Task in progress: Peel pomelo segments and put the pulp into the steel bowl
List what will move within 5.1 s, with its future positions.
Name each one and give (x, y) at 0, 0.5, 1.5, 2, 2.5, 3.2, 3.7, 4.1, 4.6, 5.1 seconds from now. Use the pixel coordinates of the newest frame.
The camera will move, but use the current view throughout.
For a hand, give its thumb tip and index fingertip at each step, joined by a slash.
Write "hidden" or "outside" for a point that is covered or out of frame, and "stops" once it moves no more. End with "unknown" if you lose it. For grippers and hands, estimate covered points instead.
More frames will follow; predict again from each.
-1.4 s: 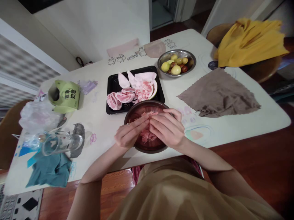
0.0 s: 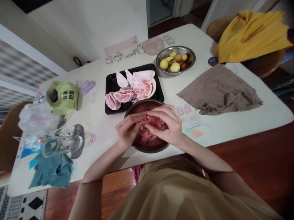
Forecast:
pink pomelo pulp piece: (152, 121) (148, 121) (150, 124) (146, 119) (146, 118) (142, 116) (143, 111) stops
left hand: (144, 121)/(146, 119) (148, 123)/(148, 114) (140, 126)/(146, 120) (141, 120)/(146, 111) unknown
right hand: (148, 122)/(147, 117) (151, 119)/(148, 120) (147, 121)/(144, 124) (147, 121)/(144, 121) (145, 122)/(143, 124) (149, 116)/(146, 115) (145, 116)/(145, 107) (150, 114)/(144, 108) (150, 113)/(145, 108) (147, 117)/(147, 110)

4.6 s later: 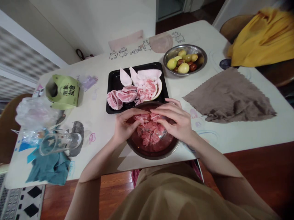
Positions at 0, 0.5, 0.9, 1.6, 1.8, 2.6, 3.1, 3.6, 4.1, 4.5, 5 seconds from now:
pink pomelo pulp piece: (147, 117) (145, 116) (145, 116) (148, 120) (147, 118) (145, 123) (145, 122) (144, 121) (146, 117) (145, 116) (149, 123)
left hand: (146, 119)/(147, 114) (143, 117)/(138, 109) (146, 118)/(143, 112) (152, 124)/(153, 115) (151, 121)/(152, 109) (153, 125)/(152, 118) (153, 124)/(151, 119) (147, 121)/(145, 117) (150, 118)/(148, 114) (152, 120)/(148, 112) (150, 125)/(155, 119)
right hand: (155, 118)/(150, 113) (151, 121)/(151, 114) (153, 118)/(150, 115) (154, 120)/(154, 122) (155, 119)/(154, 118) (152, 124)/(151, 121) (154, 122)/(150, 122) (155, 121)/(152, 124) (160, 112)/(158, 115) (158, 113)/(158, 116) (162, 109)/(161, 112)

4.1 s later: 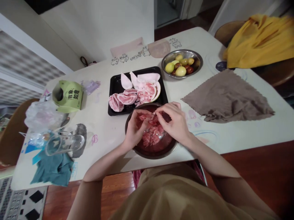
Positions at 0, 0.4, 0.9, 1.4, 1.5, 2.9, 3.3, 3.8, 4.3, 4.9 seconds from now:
pink pomelo pulp piece: (146, 117) (144, 117) (148, 123) hidden hidden hidden hidden hidden hidden hidden
left hand: (149, 119)/(147, 115) (151, 120)/(147, 113) (150, 125)/(154, 119) (124, 123)/(130, 118) (123, 124)/(130, 120) (140, 125)/(144, 120) (133, 106)/(137, 100) (132, 108)/(137, 104) (135, 110)/(139, 106) (140, 126)/(152, 118)
right hand: (159, 112)/(156, 116) (157, 114)/(157, 116) (160, 109)/(160, 112) (159, 113)/(156, 113) (158, 112)/(155, 113) (153, 87)/(150, 88) (144, 110)/(143, 112) (140, 123)/(140, 125) (145, 123)/(137, 125) (148, 124)/(149, 120)

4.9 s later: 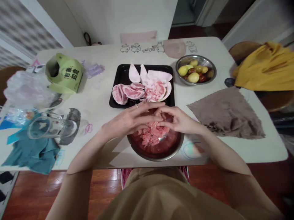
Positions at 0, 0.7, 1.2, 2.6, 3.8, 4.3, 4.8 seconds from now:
small pink pomelo pulp chunk: (155, 119) (160, 121) (160, 124) (164, 126) (156, 120) hidden hidden
left hand: (147, 125)/(164, 119) (157, 126)/(162, 117) (159, 129)/(162, 123) (156, 132)/(164, 131) (158, 125)/(157, 117) (141, 125)/(144, 125) (145, 119)/(148, 116)
right hand: (156, 124)/(157, 121) (169, 120)/(167, 119) (165, 126)/(164, 125) (164, 130)/(162, 131) (178, 114)/(174, 117) (163, 84)/(162, 87) (159, 83)/(158, 84)

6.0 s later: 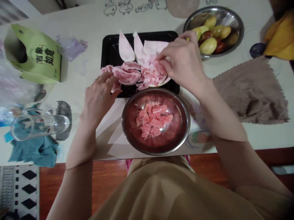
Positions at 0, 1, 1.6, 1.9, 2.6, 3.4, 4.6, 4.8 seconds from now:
pomelo segment with pale membrane: (131, 66) (131, 69) (135, 56) (139, 54) (141, 64) (153, 80) (138, 71) (138, 74)
left hand: (122, 87)/(122, 80) (123, 70)/(132, 66) (117, 51)/(126, 54) (126, 53)/(133, 52) (141, 66)/(146, 60) (141, 83)/(161, 87) (136, 74)/(144, 69) (135, 76)/(148, 71)
right hand: (164, 63)/(158, 64) (165, 57)/(159, 63) (159, 61)/(148, 61) (159, 57)/(149, 54) (153, 63)/(150, 63) (196, 21)/(185, 33) (148, 76)/(142, 74) (149, 77)/(145, 77)

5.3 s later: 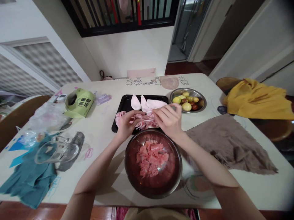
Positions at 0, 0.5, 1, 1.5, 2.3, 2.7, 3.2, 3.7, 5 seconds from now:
pomelo segment with pale membrane: (142, 118) (142, 117) (142, 116) (143, 118) (146, 121) (141, 125) (138, 119) (140, 120) (143, 117)
left hand: (142, 118)/(144, 114) (143, 119)/(144, 114) (144, 119)/(142, 113) (141, 119)/(146, 114) (143, 122)/(150, 119) (142, 122)/(146, 113) (135, 113)/(138, 109) (137, 118)/(139, 118) (147, 121)/(143, 110)
right hand: (155, 112)/(153, 113) (150, 118)/(143, 113) (151, 117)/(147, 114) (150, 121)/(148, 120) (153, 117)/(153, 121) (159, 108)/(154, 106) (145, 119)/(143, 120) (145, 123)/(145, 125) (152, 119)/(150, 121)

